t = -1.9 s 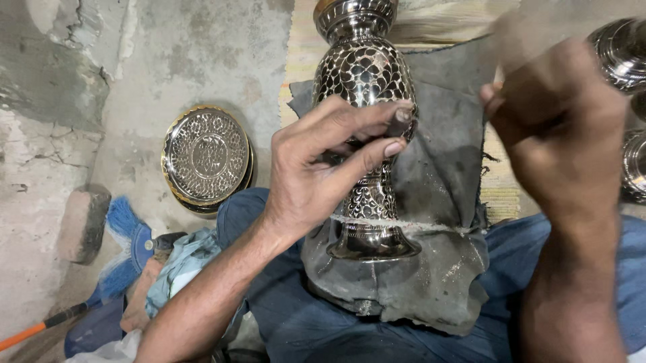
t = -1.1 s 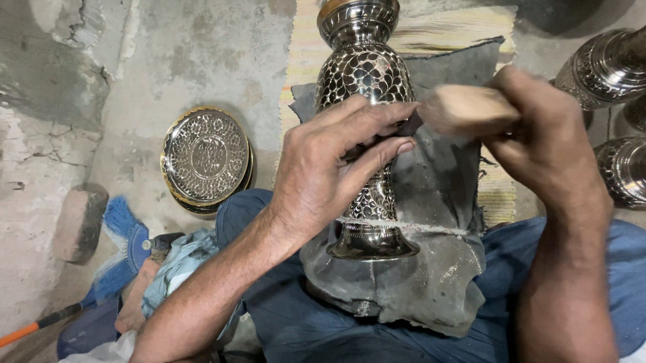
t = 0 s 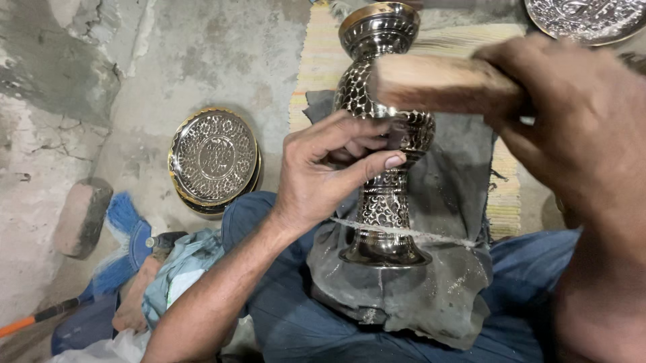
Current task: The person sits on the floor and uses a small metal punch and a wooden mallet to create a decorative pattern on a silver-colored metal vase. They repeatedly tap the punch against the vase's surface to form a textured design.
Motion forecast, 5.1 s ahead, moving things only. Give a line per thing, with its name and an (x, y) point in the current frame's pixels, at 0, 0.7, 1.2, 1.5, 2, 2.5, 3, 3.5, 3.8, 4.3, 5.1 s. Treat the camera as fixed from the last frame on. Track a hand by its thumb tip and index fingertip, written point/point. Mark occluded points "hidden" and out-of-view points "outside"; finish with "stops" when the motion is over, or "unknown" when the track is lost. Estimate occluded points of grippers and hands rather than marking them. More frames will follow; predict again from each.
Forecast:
small metal punch: (395, 136) (394, 134) (394, 134) (394, 133) (394, 135) (393, 138) (391, 137) (390, 138) (389, 138) (388, 136) (302, 84)
wooden block mallet: (452, 86) (468, 105) (579, 65) (531, 69) (530, 83) (465, 122) (468, 115) (472, 113) (513, 74) (570, 72) (482, 69)
left hand: (392, 162)/(385, 128) (390, 161)/(385, 125) (392, 162)/(387, 124) (392, 161)/(387, 121) (393, 163)/(388, 123) (391, 163)/(386, 123) (389, 163)/(385, 126) (387, 165)/(383, 129) (387, 164)/(380, 129) (386, 157)/(380, 123) (320, 107)/(313, 89)
right hand: (481, 103)/(485, 65) (497, 130)/(502, 88) (500, 101)/(522, 94) (491, 114)/(515, 74) (490, 126)/(517, 102) (500, 137)/(516, 120) (490, 128)/(505, 104) (495, 125)/(514, 110) (479, 118)/(505, 83) (509, 103)/(529, 104) (448, 130)/(479, 58)

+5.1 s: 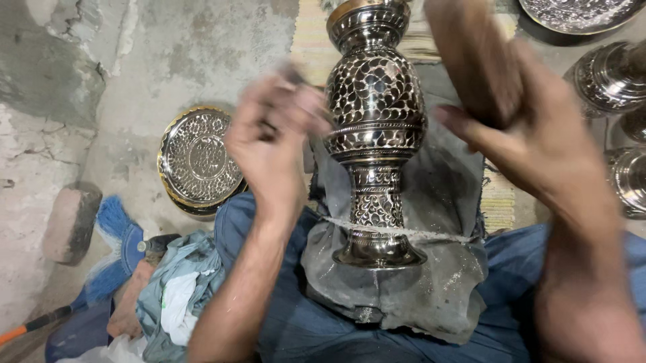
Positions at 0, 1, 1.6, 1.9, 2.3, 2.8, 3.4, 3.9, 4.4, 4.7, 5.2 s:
small metal punch: (288, 81) (415, 135) (438, 136) (436, 137) (434, 137) stops
wooden block mallet: (476, 61) (479, 72) (511, 100) (511, 107) (577, 87) (569, 76) (513, 107) (583, 78) (500, 110) (531, 93) (509, 102)
left hand: (308, 105)/(300, 86) (412, 160)/(409, 129) (429, 164)/(434, 130) (429, 166)/(434, 131) (428, 165)/(433, 127) (427, 166)/(431, 129) (424, 166)/(432, 129) (423, 168)/(432, 126) (420, 167)/(429, 126) (424, 168)/(434, 128) (426, 164)/(426, 125)
right hand: (442, 125)/(473, 49) (471, 139)/(495, 93) (517, 134)/(537, 88) (515, 122)/(540, 99) (510, 123)/(538, 114) (491, 128)/(511, 130) (495, 131)/(523, 111) (493, 129)/(511, 119) (486, 142)/(505, 124) (505, 111)/(539, 87) (483, 134)/(507, 122)

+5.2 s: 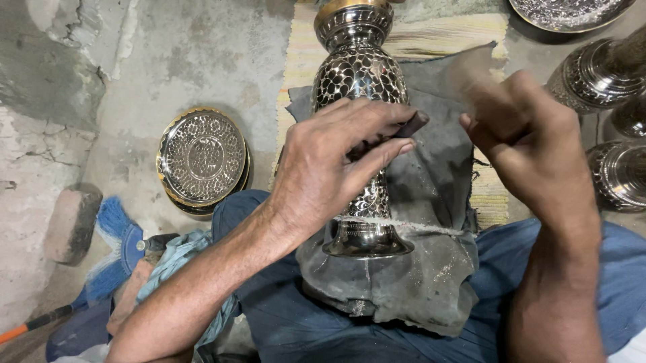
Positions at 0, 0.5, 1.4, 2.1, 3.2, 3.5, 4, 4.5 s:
small metal punch: (411, 126) (395, 126) (384, 127) (386, 127) (378, 129) (374, 132) (378, 128) (390, 126)
wooden block mallet: (490, 96) (470, 107) (505, 93) (511, 91) (535, 76) (446, 122) (455, 113) (532, 72)
left hand: (406, 155)/(405, 117) (389, 157)/(392, 117) (379, 155)/(379, 116) (379, 156)/(379, 122) (372, 157)/(374, 121) (372, 157)/(374, 122) (372, 154)/(372, 122) (382, 156)/(383, 119)
right hand: (466, 127)/(488, 115) (466, 132)/(482, 110) (462, 114)/(486, 100) (470, 123)/(484, 110) (462, 129)/(484, 118) (474, 127)/(493, 120) (466, 125)/(488, 113) (459, 122)/(476, 120)

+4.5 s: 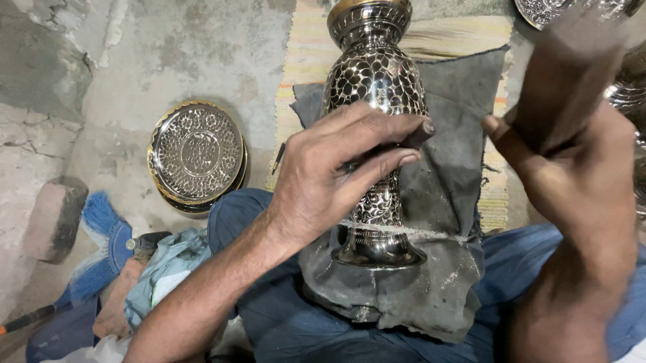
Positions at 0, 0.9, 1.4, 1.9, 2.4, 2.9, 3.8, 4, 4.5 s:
small metal punch: (419, 135) (373, 135) (373, 137) (372, 139) (371, 138) (368, 138) (371, 138) (363, 132) (376, 136)
wooden block mallet: (565, 83) (473, 117) (476, 67) (466, 96) (514, 65) (563, 56) (519, 64) (525, 65) (477, 101)
left hand: (408, 165)/(412, 127) (369, 163)/(368, 128) (369, 165)/(365, 129) (368, 165)/(364, 129) (366, 167)/(364, 130) (363, 168)/(364, 130) (361, 164)/(362, 127) (360, 161)/(358, 132) (367, 158)/(366, 123)
right hand: (483, 131)/(502, 129) (484, 151)/(499, 126) (488, 93)/(509, 57) (495, 110)/(503, 80) (496, 102)/(520, 79) (492, 106)/(510, 96) (500, 134)/(510, 116) (517, 108)/(525, 90) (486, 128)/(492, 92)

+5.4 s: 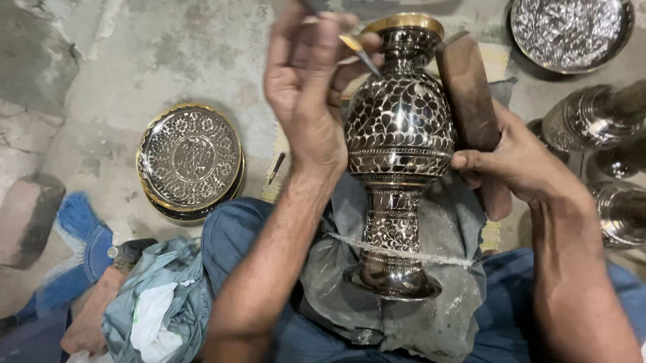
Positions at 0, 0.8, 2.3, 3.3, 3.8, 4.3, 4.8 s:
engraved silver metal vase: (399, 141) (443, 148) stops
small metal punch: (350, 42) (451, 165) (455, 164) (446, 170) (447, 165) (449, 165) (468, 172)
wooden block mallet: (474, 116) (516, 136) (573, 118) (495, 150) (521, 139) (576, 118) (597, 121)
left hand: (316, 51)/(313, 21) (445, 192)/(443, 153) (447, 194)/(453, 155) (440, 194)/(448, 156) (437, 194)/(444, 159) (437, 193)/(449, 154) (454, 202)/(466, 164)
right hand: (451, 163)/(452, 102) (523, 174)/(552, 117) (513, 175)/(528, 157) (510, 162)/(537, 156) (508, 168)/(537, 156) (514, 157)/(540, 151) (501, 132)/(525, 123)

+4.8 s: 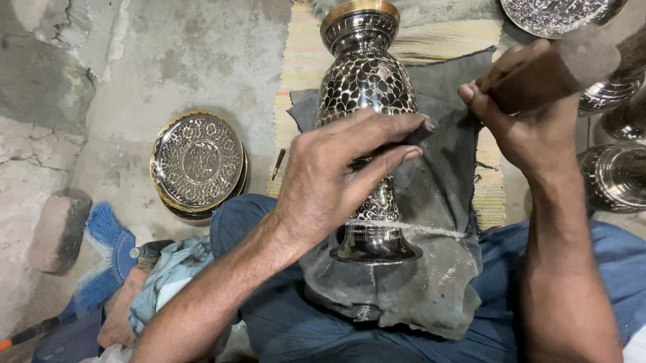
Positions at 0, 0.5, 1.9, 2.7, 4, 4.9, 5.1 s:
small metal punch: (419, 132) (417, 133) (388, 131) (384, 132) (375, 136) stops
wooden block mallet: (550, 73) (472, 108) (581, 68) (532, 78) (490, 109) (532, 90) (548, 98)
left hand: (411, 162)/(416, 125) (411, 163)/(418, 126) (382, 156)/(385, 118) (378, 158)/(379, 122) (368, 158)/(371, 127) (370, 162)/(371, 137) (372, 162)/(369, 137)
right hand: (463, 97)/(484, 84) (478, 108)/(498, 94) (512, 99)/(525, 100) (484, 120)/(498, 111) (475, 135)/(502, 106) (485, 123)/(498, 112) (488, 133)/(510, 122)

